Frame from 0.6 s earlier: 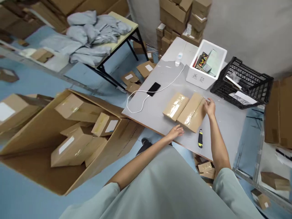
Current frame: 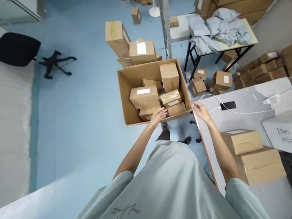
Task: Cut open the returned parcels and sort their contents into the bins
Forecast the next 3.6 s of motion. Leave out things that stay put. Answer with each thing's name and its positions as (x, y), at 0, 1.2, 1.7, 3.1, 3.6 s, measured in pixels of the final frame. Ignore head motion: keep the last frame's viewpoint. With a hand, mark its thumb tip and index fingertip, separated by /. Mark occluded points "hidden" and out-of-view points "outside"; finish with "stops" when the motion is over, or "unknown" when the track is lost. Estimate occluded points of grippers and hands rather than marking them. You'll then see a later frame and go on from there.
small cardboard parcel with yellow tape: (171, 98) (167, 95) (178, 90) (275, 185) outside
left hand: (164, 110)/(165, 109) (162, 100)/(161, 101) (166, 96)/(165, 92) (267, 198)/(261, 187) (262, 183)/(251, 172)
right hand: (191, 106)/(191, 104) (173, 95)/(175, 91) (188, 95)/(193, 91) (279, 184)/(278, 177) (280, 182)/(276, 174)

